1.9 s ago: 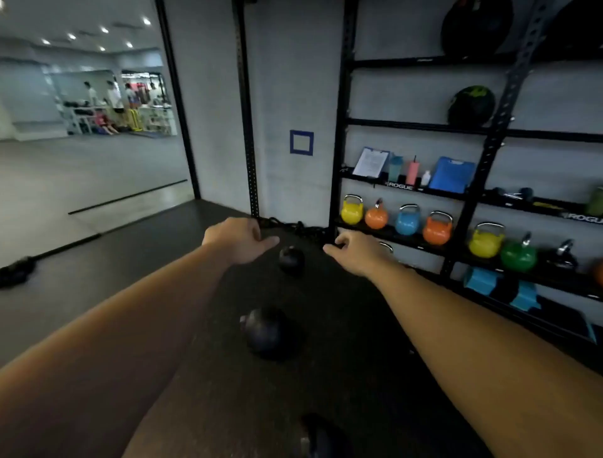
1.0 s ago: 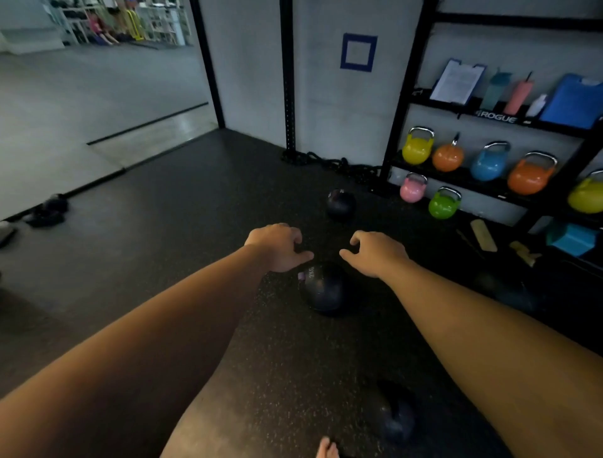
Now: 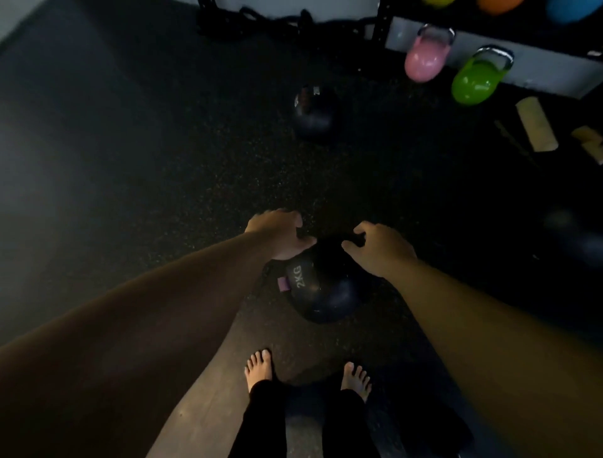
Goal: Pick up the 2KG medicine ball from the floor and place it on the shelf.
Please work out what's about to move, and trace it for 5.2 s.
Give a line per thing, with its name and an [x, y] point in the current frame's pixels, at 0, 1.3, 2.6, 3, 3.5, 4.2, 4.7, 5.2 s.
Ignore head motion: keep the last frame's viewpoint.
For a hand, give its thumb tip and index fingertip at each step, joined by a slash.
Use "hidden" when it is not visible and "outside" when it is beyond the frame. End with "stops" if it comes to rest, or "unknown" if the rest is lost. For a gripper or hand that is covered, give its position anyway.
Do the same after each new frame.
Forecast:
black 2KG medicine ball with purple tag: [327, 280] [324, 285] hidden hidden hidden hidden outside outside
left hand: [317, 237]/[300, 223] [259, 319]/[265, 325] unknown
right hand: [340, 243]/[354, 231] [324, 251]/[343, 245] unknown

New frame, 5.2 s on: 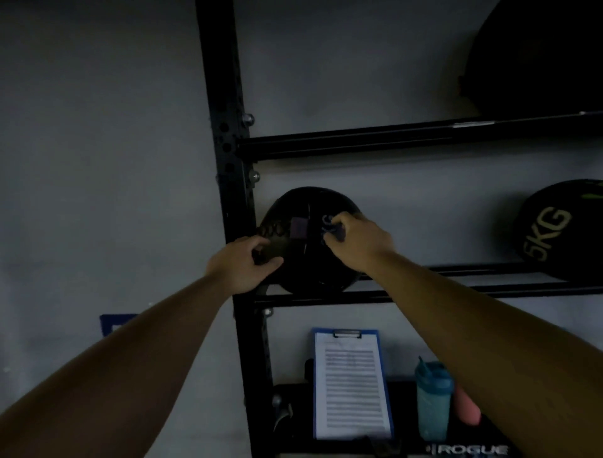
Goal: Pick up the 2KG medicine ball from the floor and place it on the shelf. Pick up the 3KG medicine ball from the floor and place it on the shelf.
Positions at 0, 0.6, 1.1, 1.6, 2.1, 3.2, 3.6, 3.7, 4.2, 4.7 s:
left hand: [283, 258]/[268, 244] outside/[49, 450] unknown
right hand: [324, 234]/[331, 221] outside/[181, 409] unknown

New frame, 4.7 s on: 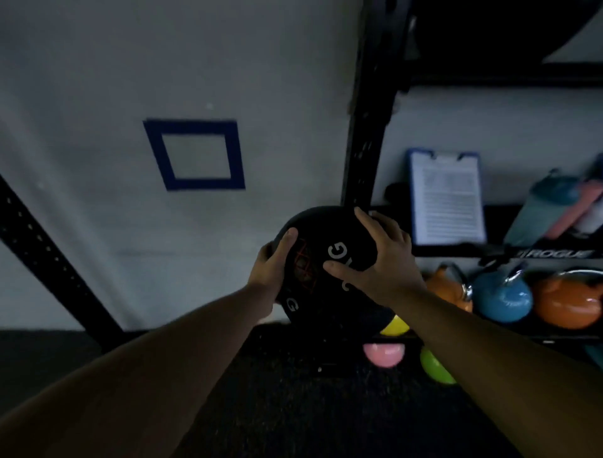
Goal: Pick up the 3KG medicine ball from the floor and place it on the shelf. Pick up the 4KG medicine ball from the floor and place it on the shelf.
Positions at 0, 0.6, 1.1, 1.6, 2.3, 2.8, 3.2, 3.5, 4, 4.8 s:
black medicine ball with red lacing: [337, 274] hidden hidden hidden outside outside outside outside outside hidden

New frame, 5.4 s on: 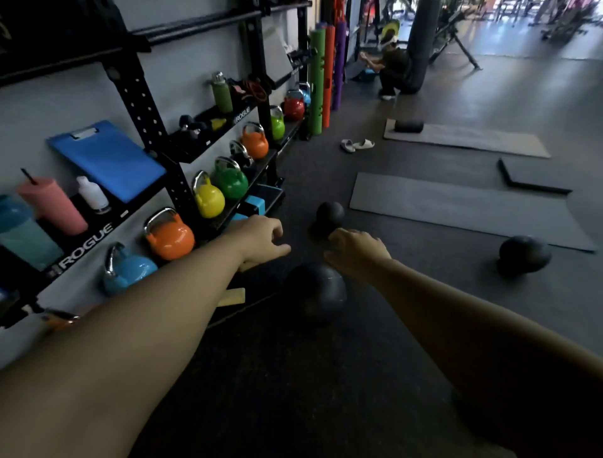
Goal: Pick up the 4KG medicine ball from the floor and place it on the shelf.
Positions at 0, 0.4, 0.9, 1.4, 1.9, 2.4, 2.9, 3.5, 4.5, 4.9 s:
large black 4KG medicine ball with orange tag: [315, 294] [315, 294] [315, 294] [315, 294] [315, 294] [315, 293] [311, 286] [281, 183] outside outside
left hand: [293, 247]/[281, 236] [299, 239]/[289, 233] [306, 234]/[296, 235] [302, 262]/[291, 269] [296, 261]/[290, 276] [291, 271]/[290, 287] [285, 267]/[288, 283] [241, 173]/[250, 182] outside outside
right hand: [325, 252]/[329, 241] [343, 237]/[347, 230] [338, 234]/[343, 234] [320, 261]/[326, 257] [318, 262]/[327, 262] [321, 262]/[329, 262] [317, 257]/[324, 256] [290, 160]/[290, 152] outside outside

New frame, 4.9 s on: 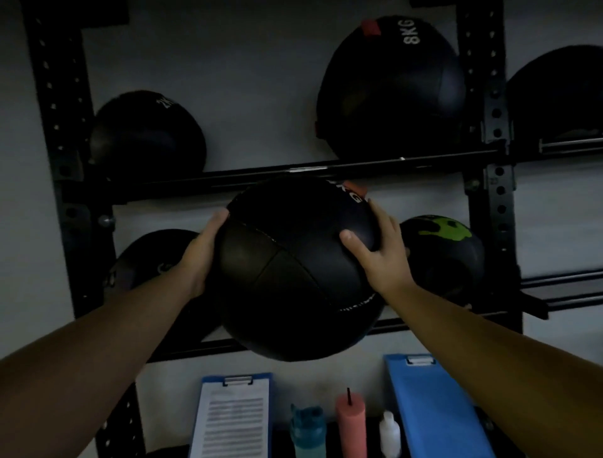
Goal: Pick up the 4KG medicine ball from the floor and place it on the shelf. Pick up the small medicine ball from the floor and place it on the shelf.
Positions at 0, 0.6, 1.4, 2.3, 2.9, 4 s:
left hand: [234, 217]/[243, 233] [285, 230]/[271, 205] [352, 259]/[347, 247] unknown
right hand: [341, 238]/[360, 205] [330, 209]/[327, 209] [392, 241]/[403, 241] unknown

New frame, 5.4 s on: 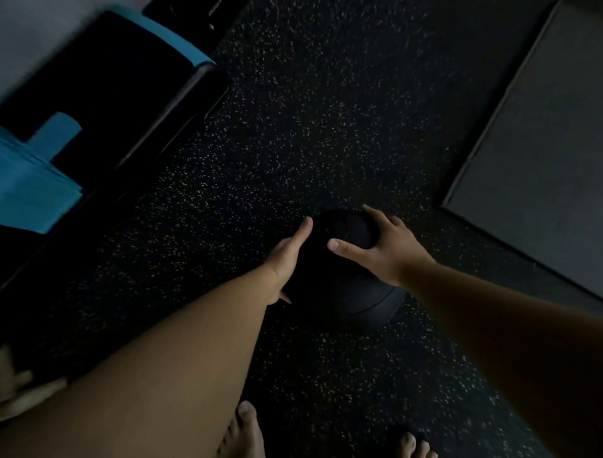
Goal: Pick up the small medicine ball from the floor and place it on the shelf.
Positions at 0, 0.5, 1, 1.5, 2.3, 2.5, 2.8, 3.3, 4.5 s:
small plain black medicine ball: [343, 271] [300, 230] hidden hidden hidden hidden hidden hidden hidden
left hand: [317, 214]/[309, 240] [258, 146]/[231, 178] unknown
right hand: [329, 242]/[363, 204] [287, 217]/[346, 116] unknown

